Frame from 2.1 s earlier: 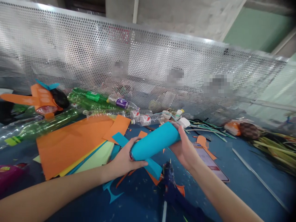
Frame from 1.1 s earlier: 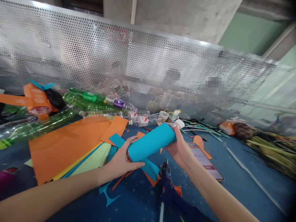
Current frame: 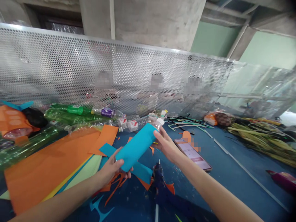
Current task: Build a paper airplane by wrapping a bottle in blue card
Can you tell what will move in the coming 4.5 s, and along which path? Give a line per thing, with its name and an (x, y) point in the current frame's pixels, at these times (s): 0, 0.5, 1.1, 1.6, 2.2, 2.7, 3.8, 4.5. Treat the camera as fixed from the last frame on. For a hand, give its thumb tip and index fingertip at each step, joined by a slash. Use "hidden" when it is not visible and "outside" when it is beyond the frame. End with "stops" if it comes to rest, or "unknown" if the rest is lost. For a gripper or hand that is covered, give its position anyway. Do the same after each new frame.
plastic bottle wrapped in blue card: (137, 146) (142, 143) (142, 141) (140, 148) (140, 145) (112, 120) (128, 136) (128, 136)
long blue card strip: (136, 168) (136, 168) (136, 168) (136, 168) (136, 168) (136, 168) (136, 168) (121, 161)
dark blue glue gun: (161, 186) (161, 186) (161, 186) (161, 186) (161, 186) (161, 186) (166, 174) (160, 174)
left hand: (124, 159)/(132, 148) (129, 156)/(128, 145) (131, 160)/(129, 147) (133, 168)/(133, 147) (133, 162)/(134, 150) (116, 135)/(115, 131) (118, 140)/(119, 125) (107, 147)/(102, 140)
right hand: (153, 130)/(150, 124) (153, 128)/(153, 124) (154, 128)/(154, 124) (149, 136)/(148, 124) (151, 132)/(147, 128) unknown

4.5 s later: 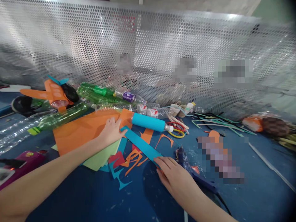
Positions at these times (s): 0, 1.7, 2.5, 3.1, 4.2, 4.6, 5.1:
long blue card strip: (142, 145) (141, 187) (152, 191) (148, 180) (160, 165) (160, 166) (163, 161)
left hand: (126, 129)/(122, 122) (147, 149)/(146, 144) (159, 170)/(157, 169) (153, 165)/(151, 157) (156, 169)/(140, 170) (157, 170)/(145, 174) (157, 177)/(155, 174)
right hand: (159, 169)/(152, 161) (160, 199)/(162, 184) (166, 174)/(162, 164) (157, 165)/(159, 170) (173, 152)/(175, 163) (173, 153)/(176, 163) (177, 150)/(179, 159)

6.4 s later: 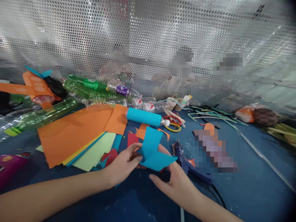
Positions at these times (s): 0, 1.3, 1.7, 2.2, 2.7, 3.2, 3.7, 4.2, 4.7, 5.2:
long blue card strip: (153, 153) (148, 174) (148, 177) (149, 154) stops
left hand: (147, 155)/(147, 147) (142, 159)/(143, 141) (132, 158)/(145, 151) (138, 155)/(144, 151) (141, 159)/(143, 156) (149, 181)/(152, 175) (149, 179)/(151, 173) (149, 177)/(151, 173) (147, 175)/(148, 175) (147, 174)/(147, 175)
right hand: (151, 173)/(153, 146) (159, 168)/(150, 170) (158, 169)/(148, 170) (156, 165)/(156, 161) (155, 167)/(148, 166) (155, 167)/(147, 163) stops

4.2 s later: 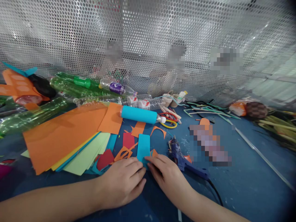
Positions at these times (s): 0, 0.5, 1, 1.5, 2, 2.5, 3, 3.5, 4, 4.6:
plastic bottle wrapped in blue card: (140, 115) (140, 115) (140, 115) (140, 115) (140, 115) (140, 115) (140, 115) (142, 115) (145, 125) (149, 138)
long blue card strip: (143, 150) (143, 151) (143, 152) (143, 151) (139, 154) (140, 154) (146, 132) (194, 118) (203, 80) (168, 88)
left hand: (145, 177)/(147, 172) (143, 176)/(144, 175) (143, 174)/(143, 175) (142, 171)/(145, 167) (129, 150)/(133, 142) (138, 158)/(135, 135) (140, 119)/(135, 103) (146, 127)/(152, 107) (153, 122)/(152, 103) (151, 146)/(155, 114)
right hand: (151, 164)/(143, 160) (151, 163)/(143, 160) (150, 163)/(143, 160) (151, 164)/(143, 161) (156, 171)/(144, 156) (154, 171)/(144, 153) (159, 153)/(158, 155) (199, 109)/(197, 108) (209, 89)/(199, 79) (186, 116)/(170, 102)

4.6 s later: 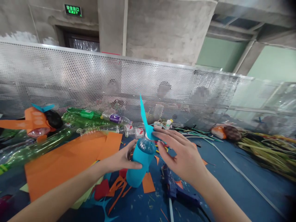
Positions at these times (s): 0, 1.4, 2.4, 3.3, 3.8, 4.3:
plastic bottle wrapped in blue card: (141, 162) (136, 165) stops
long blue card strip: (148, 126) (134, 131) (141, 134) (140, 134) (139, 135) (139, 136)
left hand: (142, 168)/(145, 142) (137, 130)/(138, 128) (136, 138)/(137, 136) (139, 139)/(137, 137) (139, 140)/(137, 137) (137, 141)/(137, 138)
right hand: (160, 143)/(150, 135) (144, 134)/(140, 133) (146, 142)/(146, 139) (145, 135)/(138, 128) (143, 136)/(138, 129) (144, 139)/(139, 132)

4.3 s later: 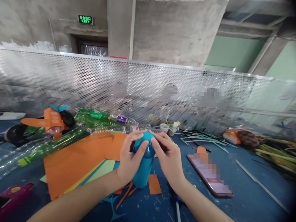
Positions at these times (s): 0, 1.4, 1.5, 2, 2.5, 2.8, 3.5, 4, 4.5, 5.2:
plastic bottle wrapped in blue card: (143, 165) (143, 165) (144, 165) (144, 164) (144, 163) (138, 143) (127, 138) (121, 146) stops
long blue card strip: (147, 136) (147, 135) (147, 135) (148, 135) (150, 133) (164, 119) (151, 189) (149, 196) (149, 197) (148, 193)
left hand: (145, 141)/(144, 138) (144, 140)/(145, 137) (144, 141)/(146, 137) (144, 140)/(144, 136) (153, 147)/(145, 123) (143, 135)/(135, 112) (130, 157)/(137, 158) (141, 195)/(145, 186) outside/(154, 199) (142, 187)/(148, 180)
right hand: (152, 139)/(147, 132) (150, 141)/(147, 132) (150, 141)/(147, 132) (150, 140)/(148, 132) (162, 137)/(156, 128) (177, 130)/(174, 125) (148, 178)/(157, 182) (150, 180)/(162, 192) (177, 144)/(174, 141) (178, 136)/(176, 139)

